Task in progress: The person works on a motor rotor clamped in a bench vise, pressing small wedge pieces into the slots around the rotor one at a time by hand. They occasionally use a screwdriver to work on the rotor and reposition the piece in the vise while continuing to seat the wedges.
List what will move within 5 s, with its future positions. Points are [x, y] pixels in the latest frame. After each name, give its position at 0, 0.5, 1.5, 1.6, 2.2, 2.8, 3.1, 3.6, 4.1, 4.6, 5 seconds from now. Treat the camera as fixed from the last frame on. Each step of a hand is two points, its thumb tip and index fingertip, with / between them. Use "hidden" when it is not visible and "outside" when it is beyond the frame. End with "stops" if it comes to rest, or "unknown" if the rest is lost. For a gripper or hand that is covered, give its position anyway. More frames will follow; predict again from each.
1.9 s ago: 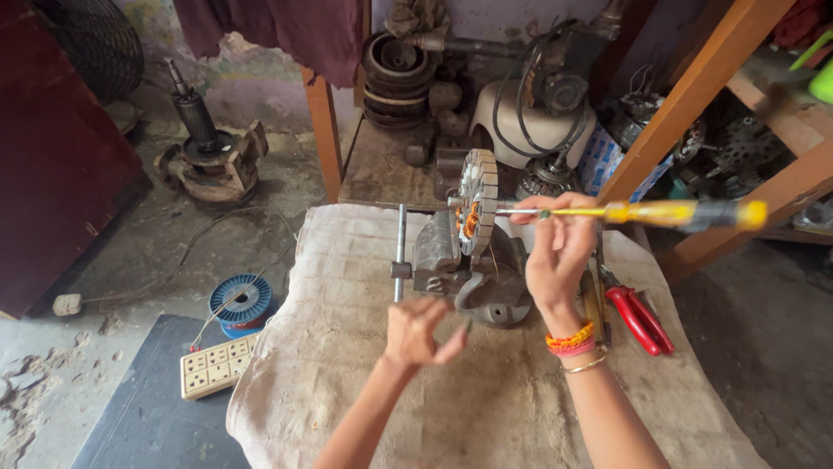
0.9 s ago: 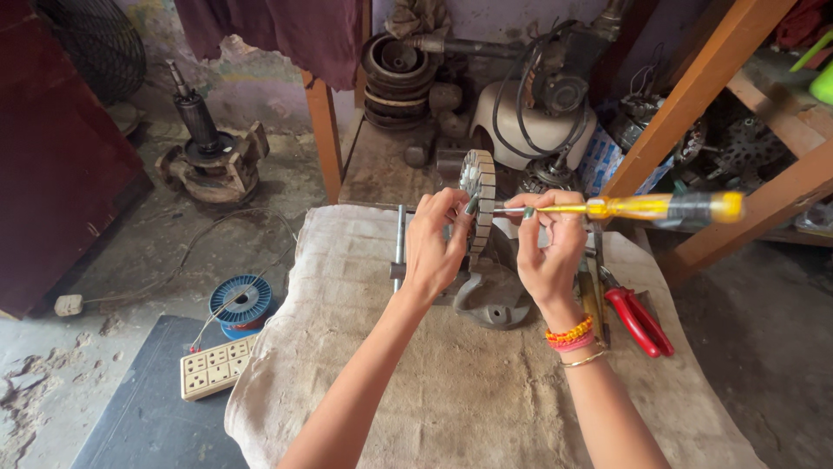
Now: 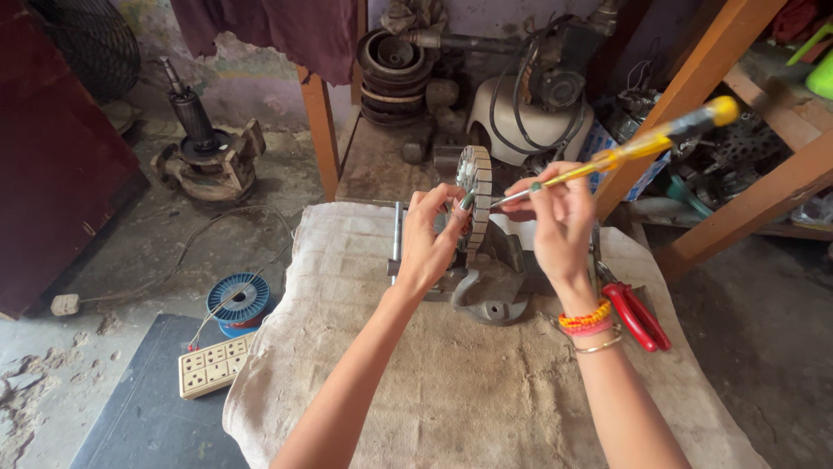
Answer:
yellow-handled screwdriver: [608, 159] [605, 155] [644, 156] [660, 168] [600, 290] [604, 311] stops
left hand: [468, 208]/[464, 205] [471, 195]/[445, 143] [468, 195]/[448, 154] [468, 196]/[448, 154] [468, 196]/[450, 158] [463, 196]/[449, 156] [470, 198]/[451, 156] [468, 201]/[451, 158] stops
right hand: [536, 183]/[540, 178] [540, 177]/[542, 171] [558, 189]/[563, 181] [578, 202]/[584, 193] [593, 300]/[602, 281] [501, 199]/[488, 187] [502, 200]/[491, 196] [493, 209]/[485, 196] stops

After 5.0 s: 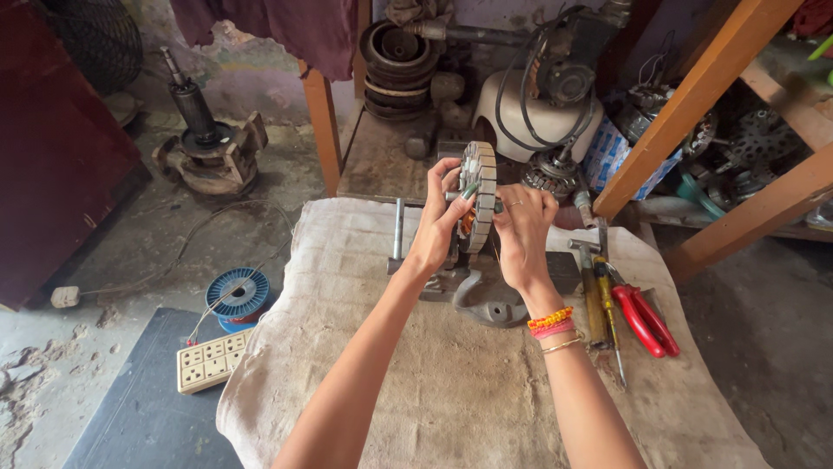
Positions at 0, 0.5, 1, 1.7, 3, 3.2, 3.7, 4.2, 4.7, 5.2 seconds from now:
left hand: [471, 197]/[458, 160] [469, 197]/[453, 159] [463, 194]/[451, 163] [469, 193]/[449, 163] [466, 189]/[441, 161] [465, 190]/[441, 167] [465, 189]/[444, 166] [444, 176]/[442, 163] [481, 270]/[499, 235] [478, 270]/[494, 253]
right hand: [493, 208]/[489, 197] [494, 205]/[488, 195] [498, 203]/[488, 194] [494, 202]/[489, 192] [496, 196]/[488, 193] [499, 195]/[489, 194] [499, 196]/[489, 188] [497, 238]/[499, 222] [515, 268]/[504, 252] [520, 270]/[487, 240]

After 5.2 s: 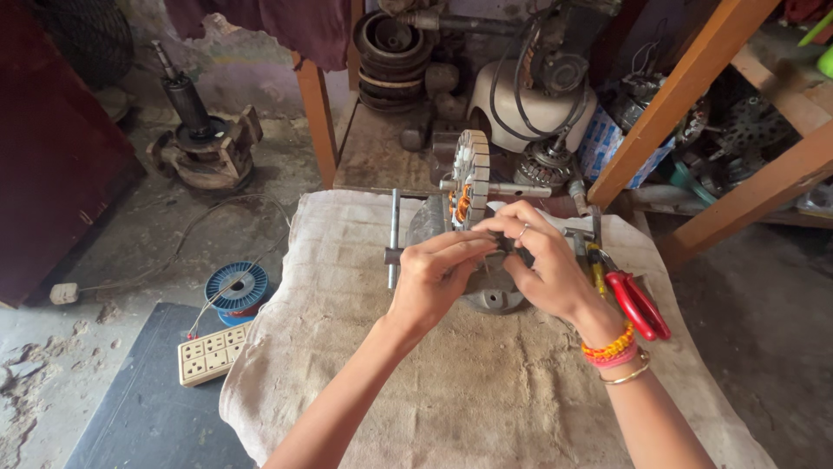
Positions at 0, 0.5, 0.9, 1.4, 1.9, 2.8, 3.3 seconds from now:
thin copper wire: [495, 248] [436, 208] [435, 206] [449, 234] [507, 190] [556, 254] [515, 248]
left hand: [474, 259]/[489, 242] [419, 199]/[425, 210] [418, 201]/[422, 214] [429, 209]/[420, 176] [447, 177]/[444, 171] [507, 269]/[537, 220] [502, 283]/[514, 274]
right hand: [515, 258]/[483, 229] [528, 234]/[500, 210] [526, 229]/[500, 205] [476, 251]/[465, 237] [520, 190]/[514, 185] [566, 256]/[561, 254] [530, 247]/[494, 210]

